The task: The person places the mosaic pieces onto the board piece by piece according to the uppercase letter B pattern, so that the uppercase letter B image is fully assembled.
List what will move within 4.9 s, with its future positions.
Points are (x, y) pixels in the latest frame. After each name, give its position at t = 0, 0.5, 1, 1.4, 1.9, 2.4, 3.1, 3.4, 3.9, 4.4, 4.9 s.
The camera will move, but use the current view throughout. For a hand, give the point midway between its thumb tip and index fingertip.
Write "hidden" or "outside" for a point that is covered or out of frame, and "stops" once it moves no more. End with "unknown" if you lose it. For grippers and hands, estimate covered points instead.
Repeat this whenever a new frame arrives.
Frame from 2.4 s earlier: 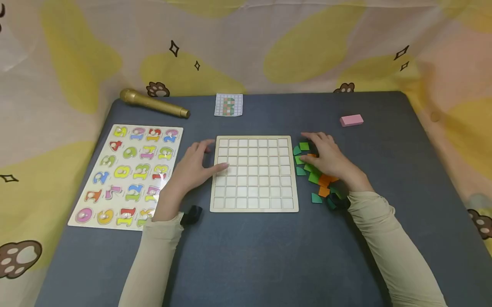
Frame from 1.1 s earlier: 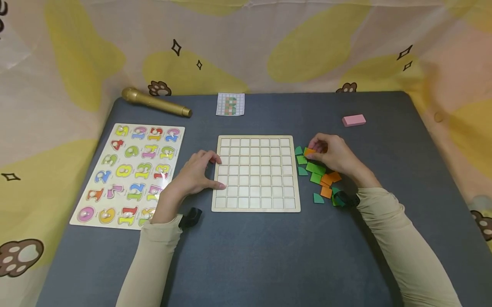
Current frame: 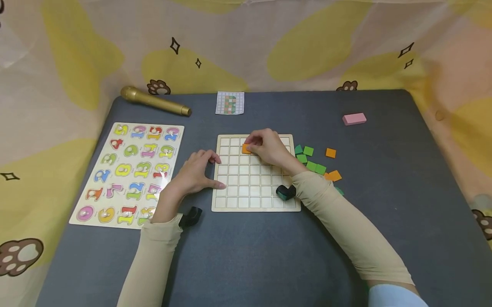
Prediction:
green square tile: (308, 151) (308, 151) (308, 151) (308, 151) (308, 151) (310, 152) (313, 158) (309, 155) (271, 150) (254, 149) (255, 151)
right hand: (243, 146) (241, 147) (243, 149) (264, 147) (296, 152) (300, 156) (307, 158) (303, 155) (270, 148) (253, 147) (255, 148)

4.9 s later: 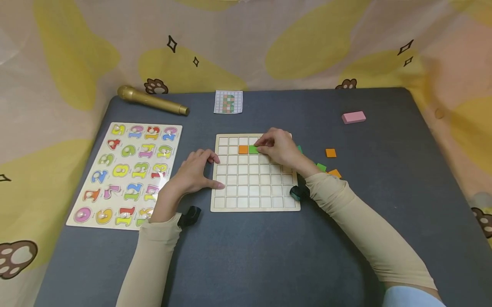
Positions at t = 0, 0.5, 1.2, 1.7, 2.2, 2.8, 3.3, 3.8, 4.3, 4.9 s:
teal quarter-circle tile: (300, 148) (299, 150) (298, 152) (300, 135) (274, 144) (263, 148) stops
green square tile: (310, 167) (310, 167) (310, 167) (310, 167) (310, 167) (310, 167) (310, 167) (310, 167) (310, 167) (300, 155)
right hand: (254, 148) (284, 144) (296, 150) (293, 136) (270, 145) (260, 149) (262, 152) (278, 150) (303, 158) (296, 156)

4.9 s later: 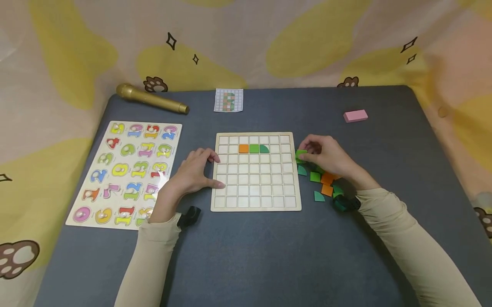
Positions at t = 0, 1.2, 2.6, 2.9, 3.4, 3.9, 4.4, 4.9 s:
green square tile: (301, 154) (242, 159) stops
orange square tile: (332, 152) (332, 152) (332, 153) (331, 148) (302, 139) (270, 154) (265, 157) (264, 158)
right hand: (297, 156) (240, 155) (326, 150) (324, 152) (296, 143) (267, 152) (263, 152) (263, 155)

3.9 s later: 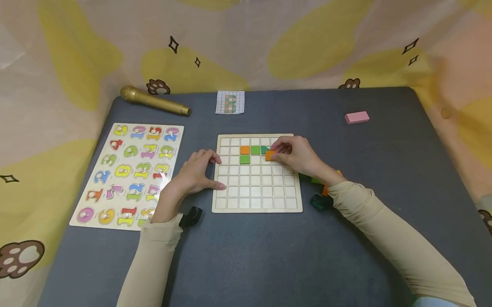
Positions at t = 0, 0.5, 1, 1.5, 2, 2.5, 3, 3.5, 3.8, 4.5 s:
orange square tile: (329, 179) (329, 179) (329, 179) (329, 179) (329, 179) (329, 179) (329, 178) (329, 177) (325, 162) (267, 156)
green square tile: hidden hidden hidden hidden hidden hidden (321, 170) (329, 169) (331, 170) (334, 170)
right hand: (268, 154) (264, 153) (264, 156) (265, 154) (281, 154) (306, 165) (313, 179) (321, 179) (317, 167) (265, 156)

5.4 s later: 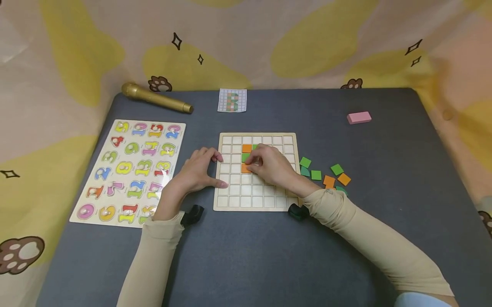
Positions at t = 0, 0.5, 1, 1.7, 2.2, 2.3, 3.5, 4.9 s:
green square tile: (305, 162) (305, 162) (305, 162) (303, 154) (271, 159) (266, 160) (257, 168) (257, 168)
teal quarter-circle tile: (305, 172) (305, 172) (305, 172) (305, 172) hidden hidden hidden (273, 166)
right hand: (243, 166) (259, 165) (299, 157) (298, 155) (267, 158) (264, 160) (292, 162) (273, 164)

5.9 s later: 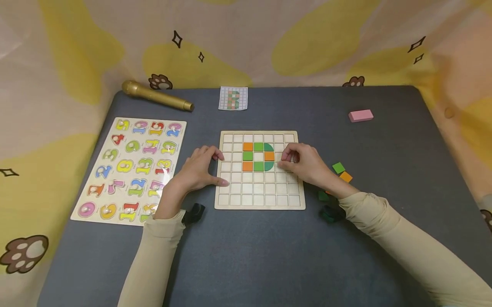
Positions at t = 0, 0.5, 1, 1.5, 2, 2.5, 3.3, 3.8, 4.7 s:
green square tile: hidden (318, 174) (316, 174) (289, 168) (251, 173) (247, 177) stops
orange square tile: (331, 179) (331, 179) (331, 179) (331, 179) (331, 179) (331, 179) (331, 179) (331, 180) (284, 160)
right hand: (279, 163) (315, 159) (315, 175) (287, 166) (252, 171) (250, 174) (313, 162) (329, 180) (283, 159)

